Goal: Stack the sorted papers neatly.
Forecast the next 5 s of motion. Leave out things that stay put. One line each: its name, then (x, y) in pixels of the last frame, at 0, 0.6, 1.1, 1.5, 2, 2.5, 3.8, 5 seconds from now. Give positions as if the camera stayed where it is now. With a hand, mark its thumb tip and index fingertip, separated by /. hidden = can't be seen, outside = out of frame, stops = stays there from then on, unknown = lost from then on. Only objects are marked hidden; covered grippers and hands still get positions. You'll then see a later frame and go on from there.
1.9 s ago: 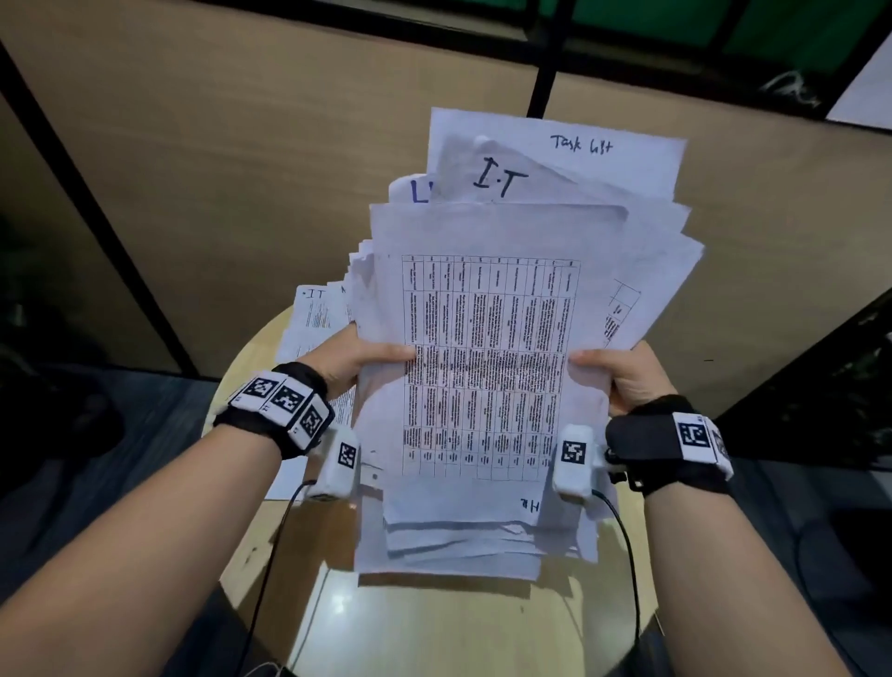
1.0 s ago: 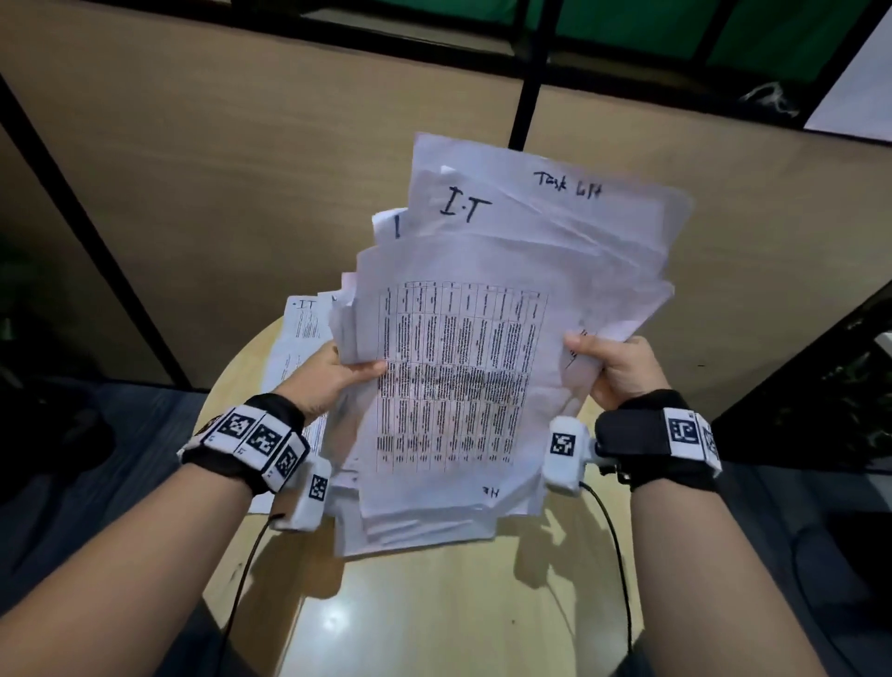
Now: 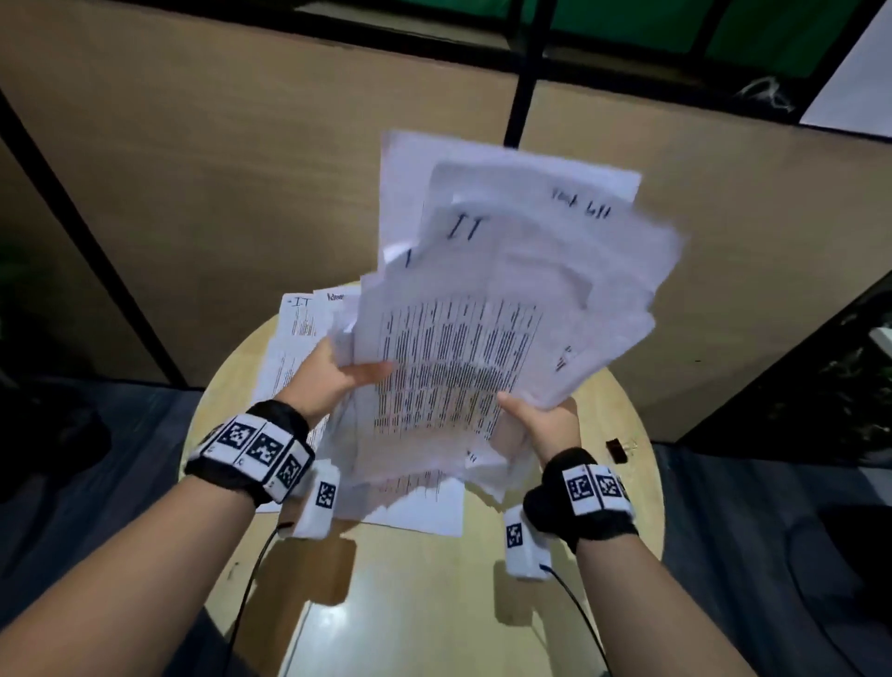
thick stack of printed papers: (467, 342) (438, 368) (431, 381) (432, 381) (410, 393) (330, 403) (306, 458) (344, 452)
bunch of sheets marked H.R. and 20: hidden hidden hidden hidden hidden (449, 372) (431, 380) (453, 394)
left hand: (403, 371)/(397, 321) (380, 360)/(386, 328) (384, 389)/(379, 345) (381, 393)/(376, 364) (391, 395)/(383, 358) (278, 374)/(274, 358) (252, 430)/(243, 433) (298, 421)/(279, 421)
right hand: (503, 395)/(519, 388) (485, 382)/(508, 351) (461, 418)/(485, 393) (472, 402)/(484, 380) (399, 321)/(412, 291) (499, 357)/(514, 355) (373, 431)/(393, 426) (455, 444)/(472, 441)

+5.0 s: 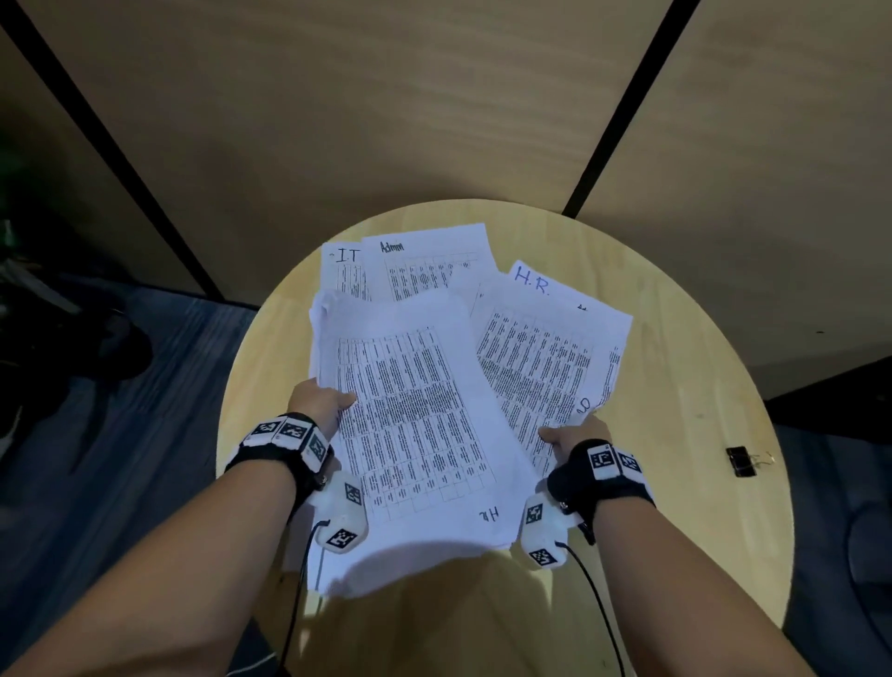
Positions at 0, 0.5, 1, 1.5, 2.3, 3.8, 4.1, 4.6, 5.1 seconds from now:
thick stack of printed papers: (407, 433) (406, 545) (365, 513) (362, 526) (415, 492) (440, 459) (530, 380) (624, 465) (591, 670)
bunch of sheets marked H.R. and 20: (541, 370) (586, 438) (625, 310) (379, 496) (416, 476) (445, 447) (532, 365) (623, 460) (585, 668)
bunch of sheets marked IT and Admin: (418, 286) (418, 286) (418, 286) (418, 286) (404, 451) hidden (498, 310) (589, 276) (572, 375)
left hand: (354, 395)/(330, 387) (350, 502)/(326, 483) (304, 477)/(264, 466) (263, 412)/(292, 427) (339, 440)/(323, 431) (390, 422)/(399, 371) (461, 348)/(466, 277) (545, 436)/(521, 343) outside/(492, 537)
right hand: (538, 433)/(564, 436) (626, 492)/(630, 481) (635, 393)/(645, 379) (430, 508)/(460, 464) (501, 444)/(516, 441) (533, 444)/(550, 425) (662, 396)/(632, 331) (744, 477)/(812, 493) outside/(746, 665)

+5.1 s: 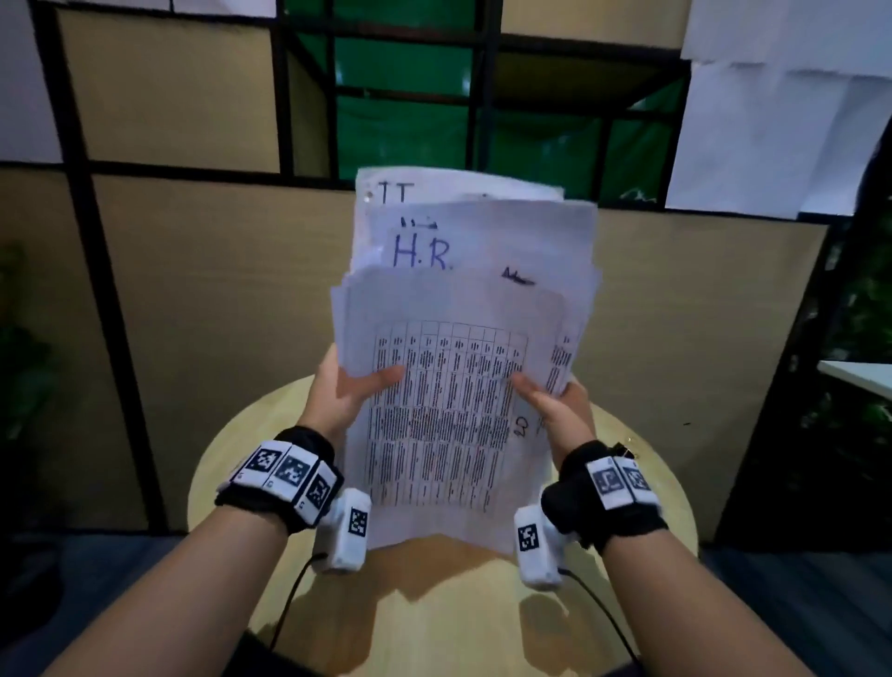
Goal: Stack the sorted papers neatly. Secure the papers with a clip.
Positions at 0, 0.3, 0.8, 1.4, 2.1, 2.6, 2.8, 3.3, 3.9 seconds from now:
thick stack of printed papers: (449, 384) (433, 410) (441, 411) (437, 419) (439, 415) (439, 412) (440, 412) stops
left hand: (411, 367)/(385, 329) (402, 390)/(385, 353) (392, 352)/(377, 319) (400, 373)/(381, 336) (395, 335)/(320, 256) (390, 298)/(375, 252) (383, 291)/(368, 244) (398, 387)/(386, 358) (397, 382)/(380, 371)
right hand: (507, 371)/(519, 358) (473, 431)/(482, 408) (491, 380)/(504, 352) (491, 370)/(499, 356) (490, 338)/(573, 255) (493, 298)/(515, 258) (493, 294)/(515, 251) (479, 373)/(496, 353) (487, 384)/(516, 368)

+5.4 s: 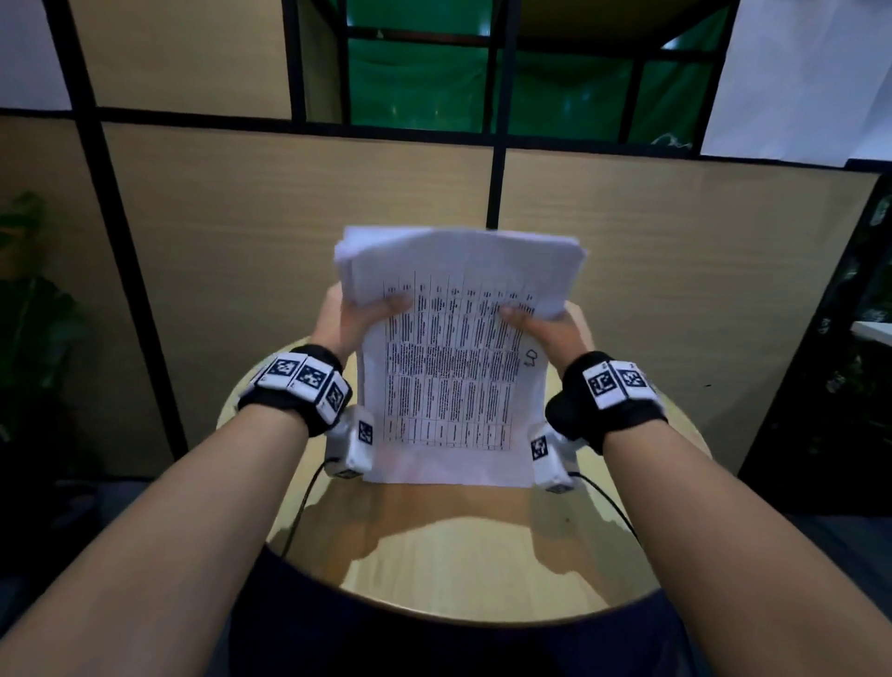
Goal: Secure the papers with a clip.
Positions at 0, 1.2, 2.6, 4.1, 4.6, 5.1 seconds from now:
thick stack of printed papers: (453, 356) (469, 364) (462, 393) (469, 350) (473, 354) (469, 358)
left hand: (423, 298)/(400, 274) (386, 321)/(378, 318) (375, 392)/(375, 356) (423, 313)/(407, 283) (454, 261)/(392, 200) (419, 207)/(411, 196)
right hand: (490, 305)/(503, 289) (520, 312)/(554, 250) (551, 372)/(559, 360) (528, 302)/(549, 281) (545, 209)/(597, 158) (565, 196)/(567, 196)

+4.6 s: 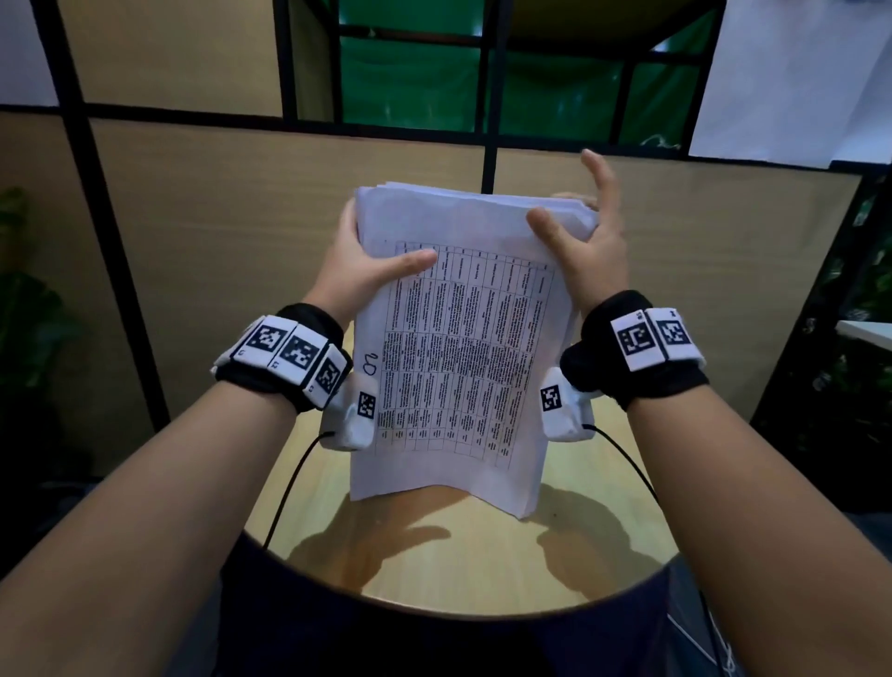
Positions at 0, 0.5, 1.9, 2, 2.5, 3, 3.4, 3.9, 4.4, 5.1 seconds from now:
thick stack of printed papers: (460, 349) (456, 353) (472, 340) (472, 350) (461, 341) (454, 396) (459, 351) (440, 324) (463, 319) (460, 348)
left hand: (440, 255)/(380, 196) (406, 202)/(398, 191) (416, 273)/(340, 166) (420, 298)/(418, 253) (366, 326)/(359, 304) (369, 388)/(364, 353) (364, 314)/(287, 239) (408, 312)/(391, 289) (424, 320)/(406, 297) (428, 258)/(351, 181)
right hand: (531, 205)/(582, 155) (551, 192)/(552, 192) (492, 275)/(501, 272) (477, 281)/(494, 276) (563, 335)/(582, 312) (549, 381)/(554, 360) (555, 312)/(557, 307) (519, 278)/(610, 220) (505, 308)/(516, 291) (526, 246)/(603, 180)

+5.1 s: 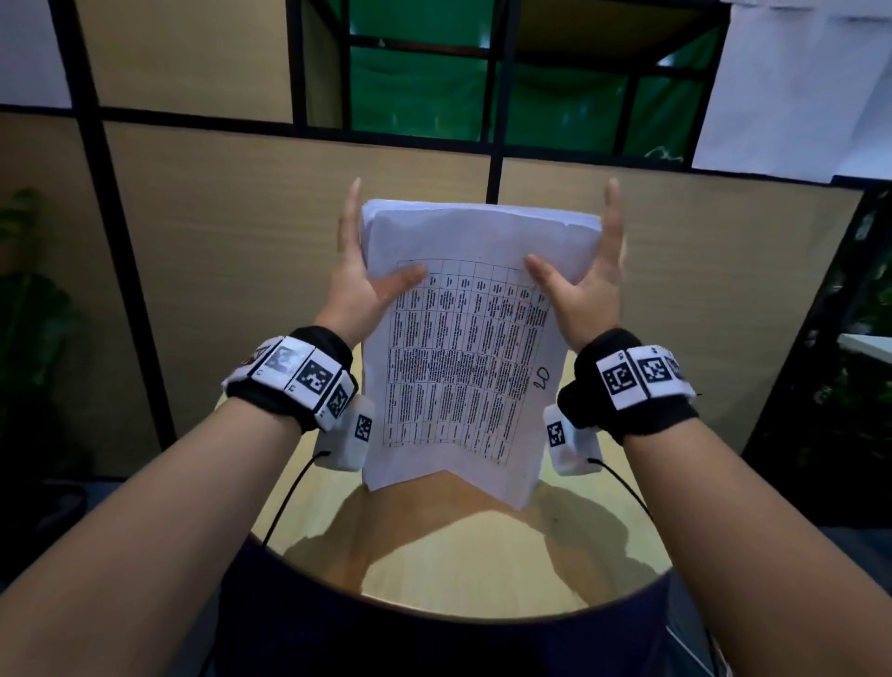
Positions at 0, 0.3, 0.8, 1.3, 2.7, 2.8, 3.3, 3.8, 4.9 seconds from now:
thick stack of printed papers: (464, 352) (464, 353) (468, 350) (467, 352) (459, 358) (461, 357) (466, 344) (465, 343) (495, 362)
left hand: (435, 263)/(361, 186) (416, 251)/(388, 203) (443, 311)/(419, 285) (427, 339)/(413, 308) (414, 237)/(392, 216) (422, 290)/(409, 266) (424, 279)/(415, 265) (430, 310)/(418, 297) (473, 344)/(462, 333)
right hand: (531, 253)/(607, 191) (563, 224)/(572, 210) (516, 305)/(528, 299) (511, 327)/(521, 320) (544, 219)/(552, 218) (548, 219)/(557, 218) (506, 310)/(523, 298) (511, 335)/(518, 331) (614, 419)/(635, 411)

